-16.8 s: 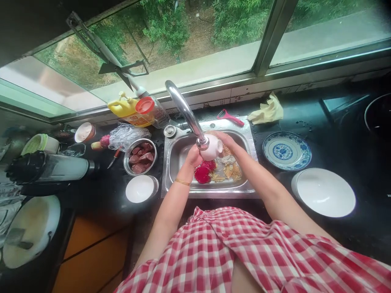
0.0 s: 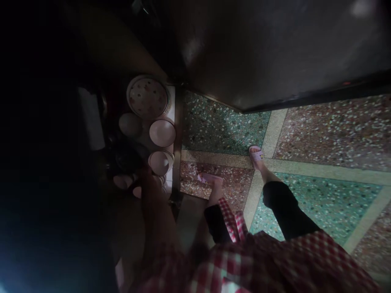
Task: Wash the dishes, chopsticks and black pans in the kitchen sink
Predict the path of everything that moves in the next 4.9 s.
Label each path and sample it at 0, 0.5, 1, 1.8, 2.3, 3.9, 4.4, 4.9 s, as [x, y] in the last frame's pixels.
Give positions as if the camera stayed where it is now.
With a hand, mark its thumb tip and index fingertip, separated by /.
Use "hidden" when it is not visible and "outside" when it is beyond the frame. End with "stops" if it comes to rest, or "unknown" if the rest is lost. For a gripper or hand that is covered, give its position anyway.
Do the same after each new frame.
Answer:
orange cabinet door: [269, 57] [204, 88] [167, 129] [167, 129] hidden hidden hidden hidden
orange cabinet door: [189, 221] [189, 221] [185, 231] [161, 279] hidden hidden hidden hidden

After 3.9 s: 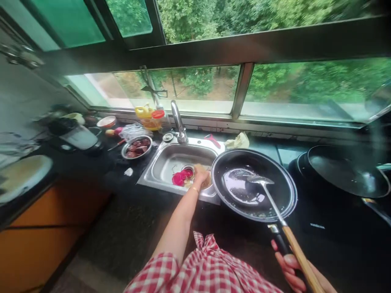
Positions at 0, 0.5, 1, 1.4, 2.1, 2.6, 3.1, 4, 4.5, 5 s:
black wok: [254, 185] [199, 168] [190, 166] [184, 166] stops
metal spatula with wooden handle: [282, 221] [207, 194] [191, 185] [189, 184] [188, 186] [188, 189] stops
tan loofah sponge: hidden [176, 132] [177, 146] [185, 163] [182, 165] [184, 161] [187, 156] [180, 161] [177, 165] [176, 164]
right hand: [285, 258]/[273, 249] [196, 214]/[198, 213] [183, 202]/[188, 198] [186, 191]/[193, 193] [188, 194]/[193, 191] [189, 200]/[190, 198] [189, 202]/[193, 198] [188, 204]/[192, 200] stops

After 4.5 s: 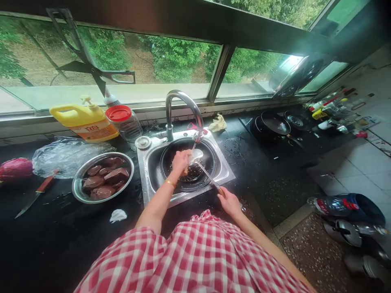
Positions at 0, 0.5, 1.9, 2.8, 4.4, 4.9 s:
metal spatula with wooden handle: [214, 182] [214, 182] [214, 180] [214, 183] [206, 165] [208, 170]
tan loofah sponge: [185, 167] [183, 166] [170, 165] [188, 174] [178, 165] [178, 165]
left hand: [191, 157]/[192, 153] [186, 156]/[187, 154] [185, 158]/[188, 156] [194, 163]/[196, 162] unknown
right hand: [220, 193]/[218, 187] [220, 195]/[219, 188] [215, 186]/[213, 178] [215, 189]/[211, 180] [203, 162]/[203, 166] [200, 160]/[197, 164]

